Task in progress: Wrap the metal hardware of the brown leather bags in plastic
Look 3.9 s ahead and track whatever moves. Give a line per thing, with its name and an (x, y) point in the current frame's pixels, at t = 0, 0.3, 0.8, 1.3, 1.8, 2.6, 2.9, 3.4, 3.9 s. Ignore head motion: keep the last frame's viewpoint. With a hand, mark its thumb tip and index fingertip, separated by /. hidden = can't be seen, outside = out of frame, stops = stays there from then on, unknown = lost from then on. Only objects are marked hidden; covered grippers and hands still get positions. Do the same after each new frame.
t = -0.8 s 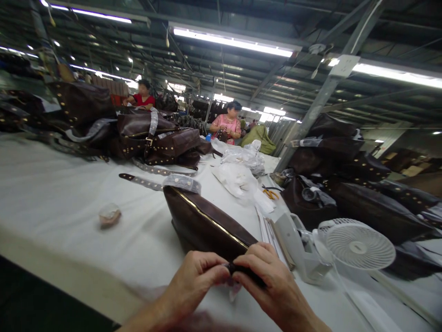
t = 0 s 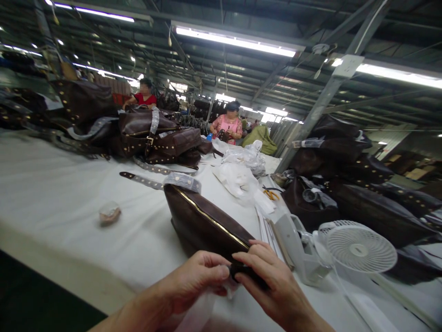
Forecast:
brown leather bag with studded strap: (207, 231) (206, 230) (204, 226) (207, 217) (208, 217) (213, 217) stops
clear plastic sleeve: (206, 304) (206, 301) (209, 290) (225, 271) (224, 278) (224, 261) (224, 260) (227, 262) (223, 265)
left hand: (233, 275)/(237, 275) (230, 278)/(230, 272) (235, 262)/(229, 267) (236, 250)/(234, 252) (245, 248)/(244, 254) (246, 249)/(240, 253) (246, 245)/(236, 244) (249, 242)/(235, 243) (252, 244)/(245, 251)
right hand: (241, 270)/(233, 266) (239, 277)/(232, 276) (238, 272)/(235, 275) (243, 247)/(242, 253) (244, 246)/(242, 254) (256, 253)/(243, 249) (257, 254)/(240, 248) (254, 253)/(238, 252) (251, 255)/(232, 253)

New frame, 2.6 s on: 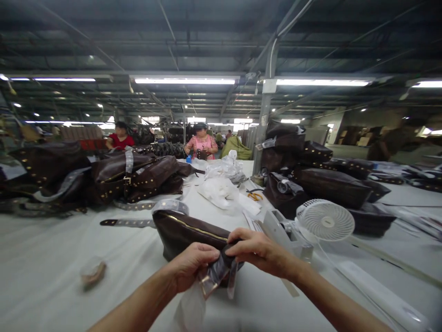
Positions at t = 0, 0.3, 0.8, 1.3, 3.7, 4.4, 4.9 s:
clear plastic sleeve: (211, 277) (210, 275) (213, 277) (211, 281) hidden (214, 258) (213, 281)
left hand: (225, 257)/(224, 264) (224, 253)/(220, 256) (226, 250)/(218, 256) (232, 251)/(229, 260) unknown
right hand: (235, 258)/(226, 259) (236, 259)/(222, 259) (234, 259)/(222, 263) (233, 262)/(217, 266) (228, 265)/(221, 264) (227, 252)/(228, 256) (227, 249)/(227, 257)

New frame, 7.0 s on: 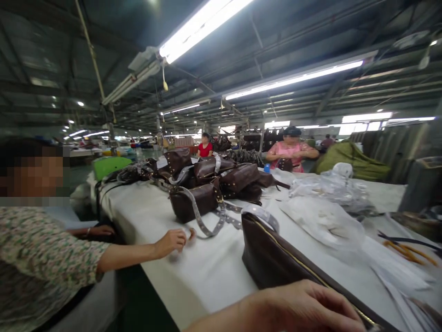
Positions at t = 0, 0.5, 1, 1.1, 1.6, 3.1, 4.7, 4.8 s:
brown leather bag with studded strap: (297, 269) (286, 263) (289, 273) (294, 271) (312, 285) (320, 304) (301, 294) (300, 291)
clear plastic sleeve: outside outside outside (330, 329) (333, 328) (380, 318) (331, 285) (329, 280)
left hand: outside outside (360, 313)/(355, 319) (355, 302)/(348, 316) outside/(331, 323) outside/(387, 311) (352, 283)/(338, 289) (354, 284)/(337, 286)

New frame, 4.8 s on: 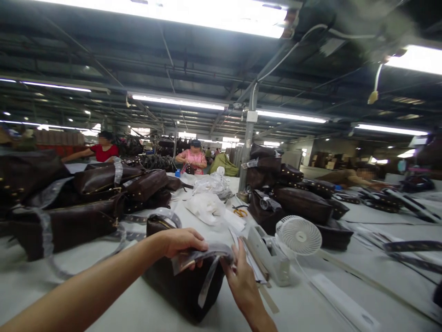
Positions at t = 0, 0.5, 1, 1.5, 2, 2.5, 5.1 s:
brown leather bag with studded strap: (185, 277) (186, 280) (188, 274) (186, 270) (185, 265) (180, 275) (178, 264)
clear plastic sleeve: (200, 255) (207, 249) (211, 237) (201, 233) (220, 220) (204, 245) hidden
left hand: (210, 250)/(205, 256) (220, 238)/(214, 243) (208, 228)/(207, 228) (184, 213)/(187, 212) (160, 202)/(161, 207) (146, 221)/(143, 226) (210, 223)/(213, 224)
right hand: (223, 257)/(237, 237) (230, 255)/(231, 242) (220, 252)/(234, 238) (219, 242)/(213, 236) (226, 232)/(224, 240) (226, 243)/(217, 239) (254, 227)/(237, 233)

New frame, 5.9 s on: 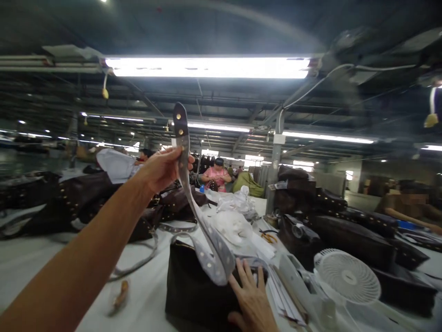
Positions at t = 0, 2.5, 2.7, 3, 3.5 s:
brown leather bag with studded strap: (204, 290) (231, 268) (228, 273) (219, 285) (217, 285)

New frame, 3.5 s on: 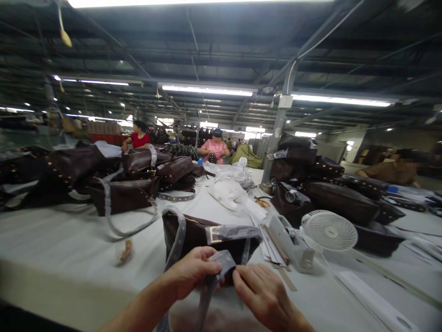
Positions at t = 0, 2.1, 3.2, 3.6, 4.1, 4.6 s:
brown leather bag with studded strap: (207, 244) (208, 238) (198, 241) (199, 244) (199, 245) (203, 245)
left hand: (226, 271)/(223, 265) (232, 243)/(223, 254) (238, 233)/(240, 235) (236, 245)/(240, 244) (227, 263)/(233, 258) (232, 281)/(240, 263)
right hand: (236, 283)/(231, 283) (252, 273)/(246, 265) (248, 247)/(244, 241) (239, 244)/(237, 243) (238, 255)/(231, 255) (248, 258)/(240, 266)

